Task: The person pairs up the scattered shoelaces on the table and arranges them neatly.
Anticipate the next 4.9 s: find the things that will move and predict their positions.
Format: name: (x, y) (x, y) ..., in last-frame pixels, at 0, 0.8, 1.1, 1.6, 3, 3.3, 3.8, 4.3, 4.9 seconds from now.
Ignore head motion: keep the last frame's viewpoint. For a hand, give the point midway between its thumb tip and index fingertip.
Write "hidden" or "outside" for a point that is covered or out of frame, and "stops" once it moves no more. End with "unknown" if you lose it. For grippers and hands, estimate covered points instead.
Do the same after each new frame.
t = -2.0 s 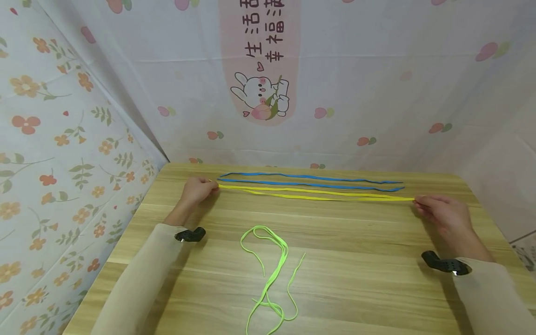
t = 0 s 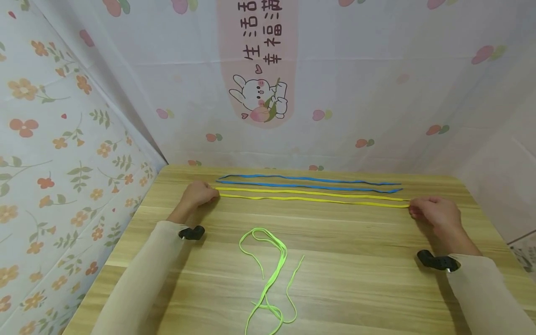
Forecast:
neon green shoelace: (264, 296) (264, 296) (264, 296) (264, 296) (264, 296) (264, 296) (266, 295) (265, 295) (278, 291)
left hand: (215, 198) (211, 198) (211, 199) (205, 200) (254, 244) (260, 262) (261, 265) (257, 256) (246, 249)
right hand: (414, 202) (417, 204) (421, 205) (425, 207) (341, 230) (319, 248) (307, 261) (312, 262) (345, 242)

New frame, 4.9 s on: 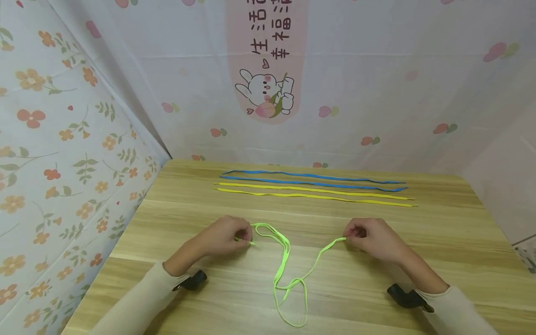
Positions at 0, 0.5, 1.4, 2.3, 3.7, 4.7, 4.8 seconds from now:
neon green shoelace: (278, 273) (294, 269) (308, 258) (303, 251) stops
neon green shoelace: (281, 287) (298, 280) (318, 267) (319, 266) (321, 263) (317, 245) (317, 243)
left hand: (250, 245) (246, 245) (242, 241) (284, 251) (276, 244) (219, 213) (216, 212)
right hand: (349, 239) (370, 236) (397, 235) (395, 237) (406, 236) (435, 237) (437, 238)

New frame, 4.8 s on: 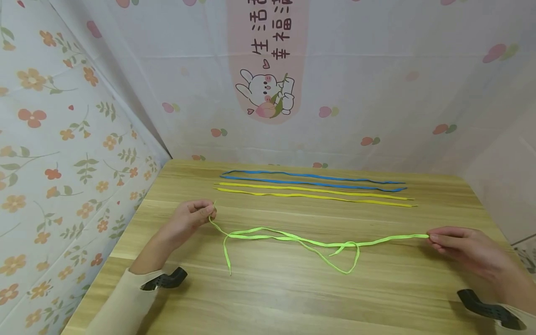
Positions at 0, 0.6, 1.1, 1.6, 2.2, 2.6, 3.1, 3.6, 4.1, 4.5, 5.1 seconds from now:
neon green shoelace: (307, 246) (307, 246) (307, 246) (307, 246) (307, 246) (307, 246) (298, 249) stops
neon green shoelace: (317, 243) (315, 236) stops
left hand: (216, 211) (203, 206) (210, 210) (209, 208) (211, 208) (209, 209) (208, 210) (207, 211) (208, 211) (207, 210) (205, 208)
right hand: (437, 238) (447, 239) (434, 239) (414, 228) (358, 243) (350, 248) (349, 251) (348, 250) (349, 251) (350, 246) (360, 240)

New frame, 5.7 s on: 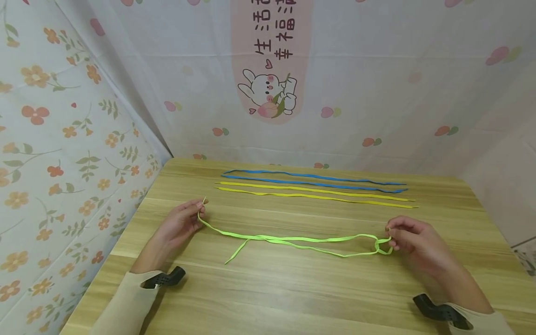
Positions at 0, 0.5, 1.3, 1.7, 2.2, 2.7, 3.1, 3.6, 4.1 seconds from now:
neon green shoelace: (314, 248) (333, 238) (343, 236) (346, 236) (346, 234) (343, 234) (349, 226) (356, 211) (364, 202)
neon green shoelace: (314, 240) (307, 235) (312, 235) (312, 235) (310, 235) (309, 235) (314, 232) (315, 222) (314, 233)
left hand: (206, 204) (197, 202) (204, 205) (215, 207) (209, 201) (204, 194) (217, 200) (226, 205) (242, 211)
right hand: (393, 232) (420, 225) (443, 211) (445, 195) (435, 200) (425, 211) (440, 183) (460, 141) (457, 118)

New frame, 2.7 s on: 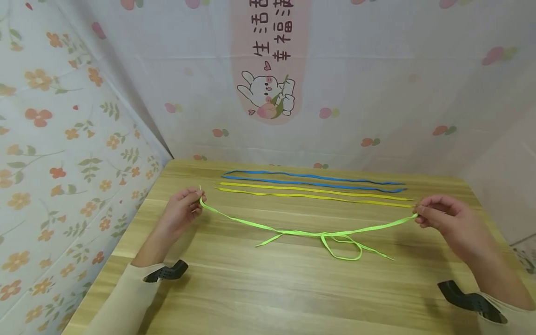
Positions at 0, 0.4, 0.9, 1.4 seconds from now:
neon green shoelace: (342, 234) (347, 225) (354, 210) (361, 200)
neon green shoelace: (308, 234) (313, 232) (314, 222) (314, 232)
left hand: (204, 194) (217, 201) (226, 205) (242, 211)
right hand: (423, 210) (437, 182) (455, 140) (452, 117)

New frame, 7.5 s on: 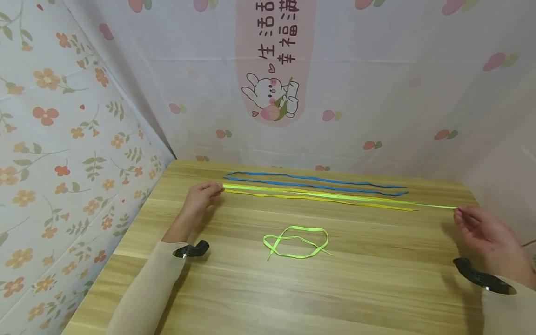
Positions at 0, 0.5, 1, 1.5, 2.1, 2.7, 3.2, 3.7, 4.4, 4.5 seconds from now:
neon green shoelace: (337, 197) (337, 197) (335, 196) (334, 198) (327, 203) (322, 204) stops

